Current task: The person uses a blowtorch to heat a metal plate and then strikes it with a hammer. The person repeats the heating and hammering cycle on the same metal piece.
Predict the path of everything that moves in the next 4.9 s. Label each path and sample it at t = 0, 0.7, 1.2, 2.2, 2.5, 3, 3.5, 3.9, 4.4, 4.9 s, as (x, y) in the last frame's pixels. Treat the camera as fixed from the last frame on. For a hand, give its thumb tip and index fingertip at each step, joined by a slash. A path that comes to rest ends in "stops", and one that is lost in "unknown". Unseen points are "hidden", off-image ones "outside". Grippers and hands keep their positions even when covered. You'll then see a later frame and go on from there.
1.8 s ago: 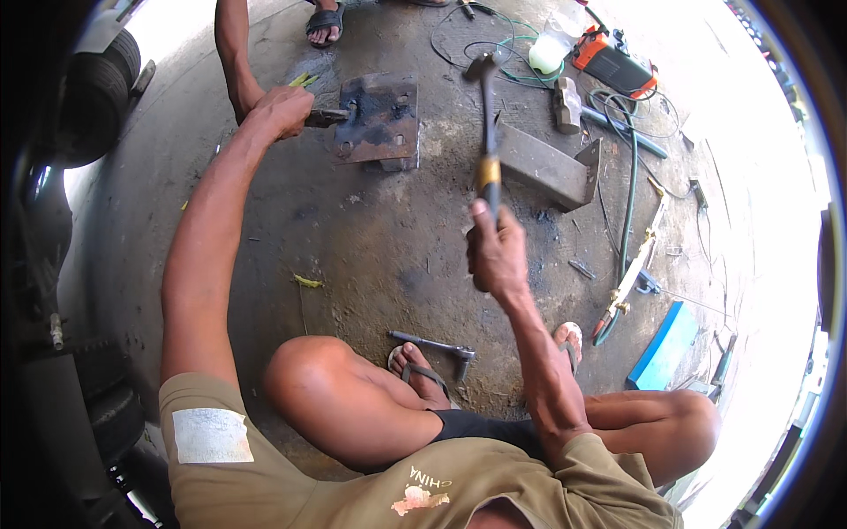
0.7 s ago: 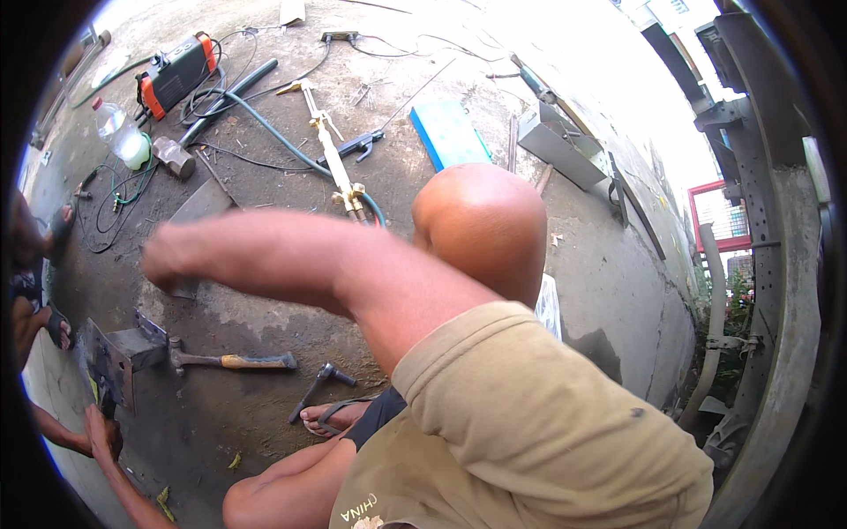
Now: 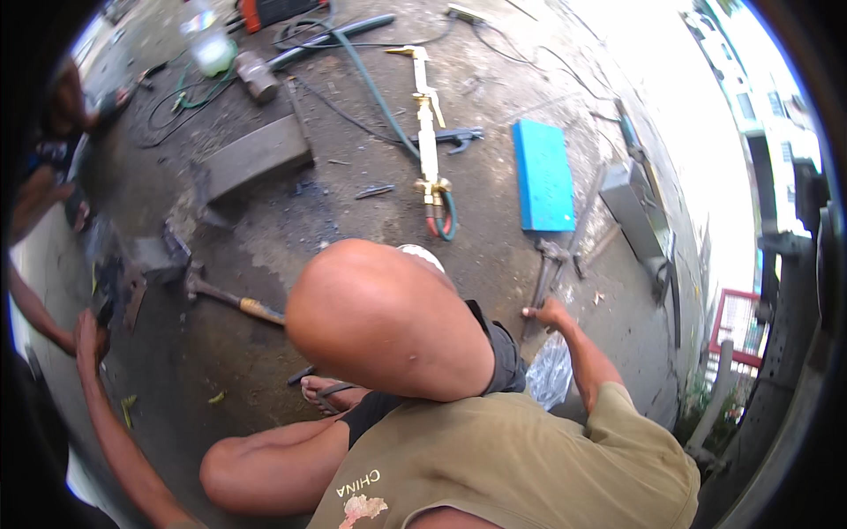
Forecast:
all-metal ball-peen hammer: (543, 282) (483, 71) (164, 199) (263, 258) (247, 220) (240, 308) (227, 249) hidden (193, 268) (159, 158)
steel bracket with scorched four-hole plate: (130, 271) (151, 244) (140, 263) (134, 318) stops
locking pliers: (103, 315) (122, 289) (117, 310) (118, 360) stops
grey steel box bracket with end flanges: (254, 156) (254, 156) (254, 156) (254, 156) (244, 147) (236, 156) stops
left hand: (95, 309)/(91, 314) (113, 305)/(111, 306) (110, 331)/(109, 329) (112, 377)/(109, 374) (115, 383)/(113, 382) (117, 377)/(114, 375) (116, 382)/(114, 377) (123, 389)/(121, 386) (116, 382)/(115, 379) (116, 376)/(116, 374)
right hand: (526, 312)/(543, 313) (515, 143)/(498, 183) (188, 247)/(217, 275) (271, 270)/(289, 295) (246, 232)/(263, 254) (257, 316)/(285, 330) (240, 270)/(261, 283) (50, 134)/(54, 166) (211, 288)/(233, 298) (153, 259)/(161, 255)

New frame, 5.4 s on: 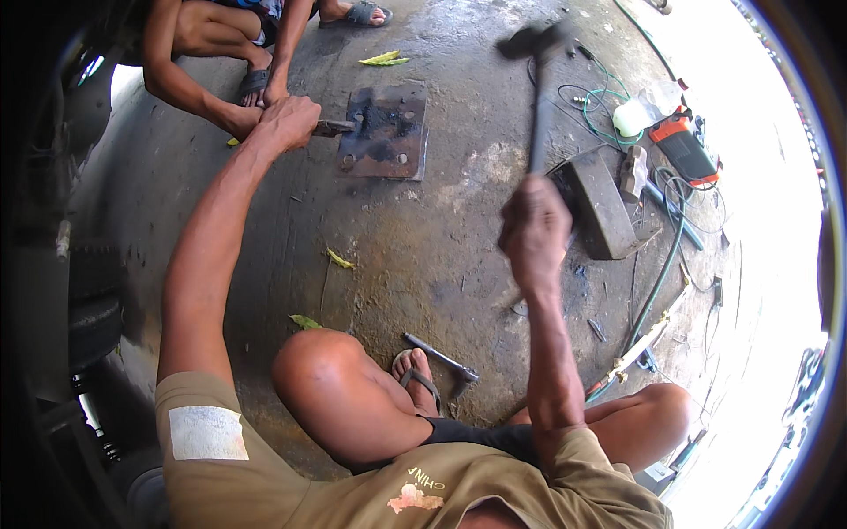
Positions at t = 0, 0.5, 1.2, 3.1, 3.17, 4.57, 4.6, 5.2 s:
all-metal ball-peen hammer: (541, 119) (447, 194) (632, 30) (453, 209) (441, 208) (718, 192) (639, 167) (772, 181)
steel bracket with scorched four-hole plate: (385, 134) (391, 136) (376, 140) (405, 140) (387, 145) (392, 133) (395, 132) (394, 125)
locking pliers: (324, 128) (333, 128) (319, 133) (348, 119) (331, 125) (336, 118) (338, 116) (338, 111)
right hand: (535, 178)/(512, 206) (443, 223)/(449, 239) (583, 74)/(545, 73) (450, 232)/(449, 256) (449, 239)/(449, 262) (626, 161)/(587, 160) (570, 157)/(547, 160) (788, 206)/(710, 136)

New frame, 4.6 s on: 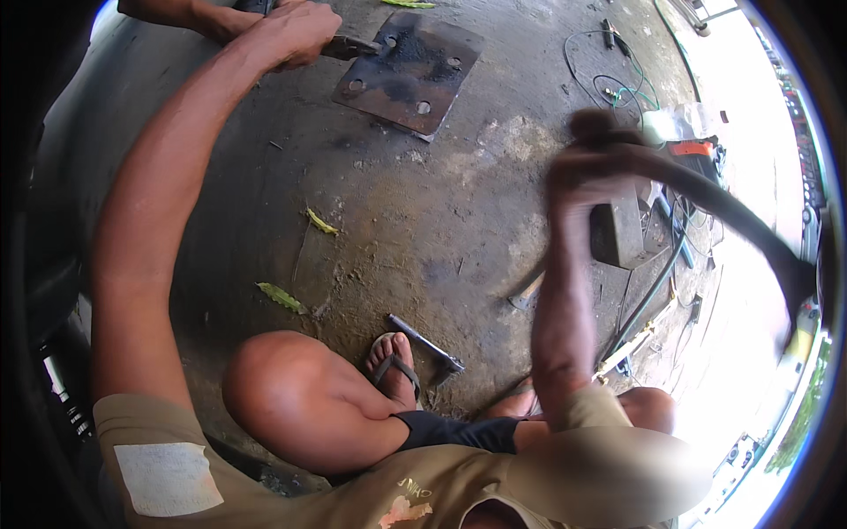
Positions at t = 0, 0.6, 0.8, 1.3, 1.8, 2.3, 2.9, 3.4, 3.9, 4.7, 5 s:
all-metal ball-peen hammer: (708, 196) hidden (719, 196) (630, 122) (454, 155) (815, 295) (539, 154) (481, 178) (796, 306) (795, 260) (493, 159)
steel bracket with scorched four-hole plate: (409, 74) (410, 66) (414, 67) (405, 63) (406, 72) (417, 71) (423, 72) (424, 75) (421, 75) (433, 80) (447, 73)
locking pliers: (343, 46) (344, 41) (350, 40) (342, 39) (346, 43) (356, 42) (366, 41) (365, 41) (364, 42) (376, 44) (391, 38)
left hand: (298, 45)/(300, 45) (299, 41)/(300, 41) (310, 41)/(309, 38) (303, 37)/(304, 40) (291, 47)/(304, 38) (310, 41)/(312, 39) (316, 36)/(325, 32) (318, 41)/(329, 34) (311, 43)/(316, 40) (322, 45)/(332, 36) (333, 40)/(350, 30)

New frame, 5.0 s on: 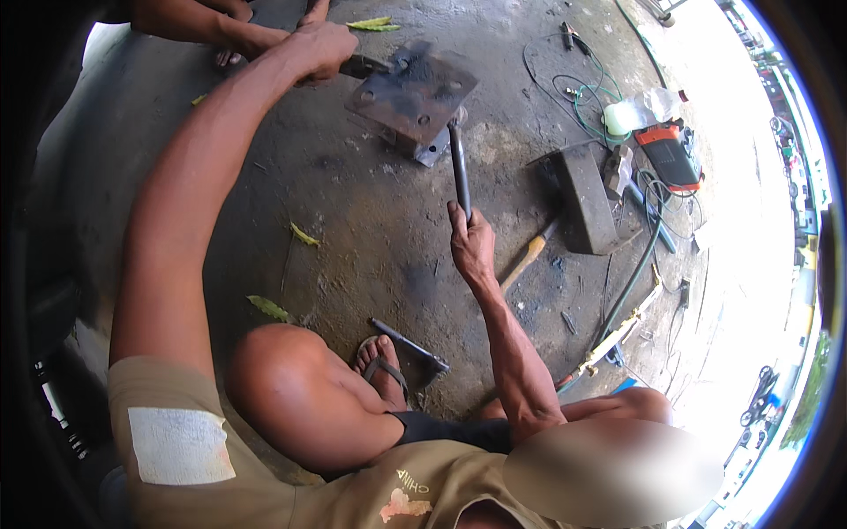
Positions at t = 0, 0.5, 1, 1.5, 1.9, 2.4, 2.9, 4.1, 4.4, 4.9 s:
all-metal ball-peen hammer: (461, 172) (696, 154) (602, 152) (668, 257) (451, 213) (498, 178) (611, 135) (479, 171) (567, 164) (537, 156)
steel bracket with scorched four-hole plate: (413, 95) (408, 104) (410, 101) (410, 107) (415, 105) (415, 109) (407, 108) (432, 113) (425, 109) (434, 111)
locking pliers: (360, 66) (358, 73) (360, 70) (352, 83) (354, 84) (353, 91) (347, 91) (373, 95) (367, 91) (378, 90)
left hand: (308, 71)/(323, 61) (313, 71)/(323, 66) (315, 70)/(324, 63) (317, 86)/(317, 78) (311, 95)/(315, 87) (317, 98)/(317, 93) (303, 102)/(308, 95) (338, 97)/(338, 93) stops
right hand: (455, 202)/(458, 230) (645, 192)/(597, 192) (572, 191)/(551, 214) (601, 238)/(580, 221) (446, 239)/(443, 258) (475, 200)/(470, 201) (577, 178)/(541, 184) (478, 197)/(478, 221) (556, 216)/(535, 240) (522, 222)/(515, 242)

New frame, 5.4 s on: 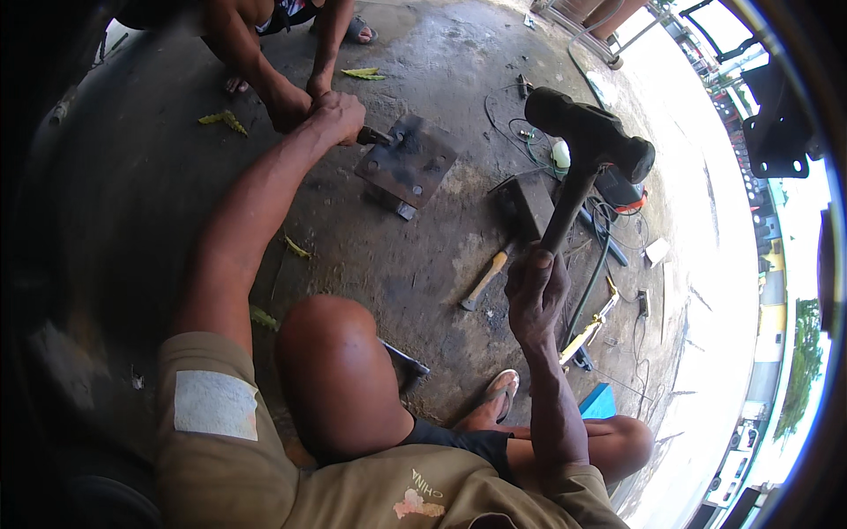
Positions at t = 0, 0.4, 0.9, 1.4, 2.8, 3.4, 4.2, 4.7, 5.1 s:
all-metal ball-peen hammer: (572, 198) (477, 188) (538, 266) (508, 265) (415, 277) stops
steel bracket with scorched four-hole plate: (408, 161) (401, 162) (432, 172) (426, 180) (423, 155) (409, 139) (364, 119) (361, 120) (381, 125)
locking pliers: (369, 136) (371, 136) (392, 160) (372, 188) (396, 197) (373, 170) (301, 132) (297, 137) (326, 145)
left hand: (338, 136)/(340, 125) (345, 130)/(344, 121) (357, 184)/(347, 168) (355, 214)/(331, 202) (400, 215)/(373, 225) (378, 193)/(352, 203) (308, 145)/(288, 154) (307, 150)/(288, 159) (335, 161)/(317, 167)
right hand: (540, 257)/(518, 260) (503, 221)/(514, 242) (548, 298)/(544, 319) (515, 293)/(510, 314) (419, 329)/(422, 294) stops

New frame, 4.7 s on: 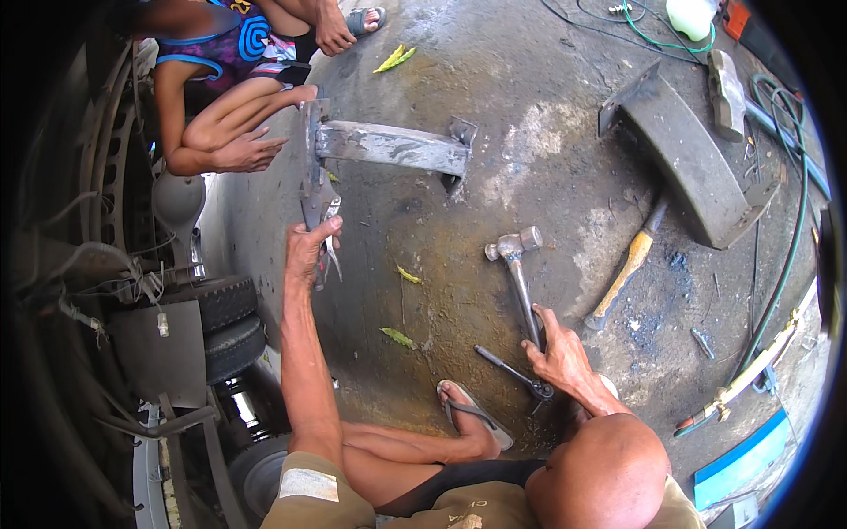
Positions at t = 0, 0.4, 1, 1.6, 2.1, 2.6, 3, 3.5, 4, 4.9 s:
steel bracket with scorched four-hole plate: (377, 145) (391, 144) (436, 145) stops
locking pliers: (322, 216) (338, 215) (416, 223) (412, 251) stops
brass cutting torch: (768, 354) (768, 354) (768, 354) (768, 354) (779, 346) hidden hidden (799, 231) hidden (699, 114)
red lighter: hidden hidden hidden hidden (651, 381) (658, 379) hidden hidden hidden outside
left hand: (337, 219)/(336, 227) (359, 221)/(354, 228) (438, 237)/(420, 257) (405, 230)/(350, 210) (650, 391)/(692, 334) (668, 392)/(670, 372) (704, 394)/(717, 358) (685, 425)/(712, 396) (674, 456)/(686, 427) (322, 10)/(333, 8)
right hand: (531, 345)/(540, 308) (534, 346)/(542, 308) (574, 358)/(583, 326) (742, 370)/(764, 374) (745, 338)/(745, 345) (775, 350)/(777, 348) (754, 348)/(765, 332) unknown

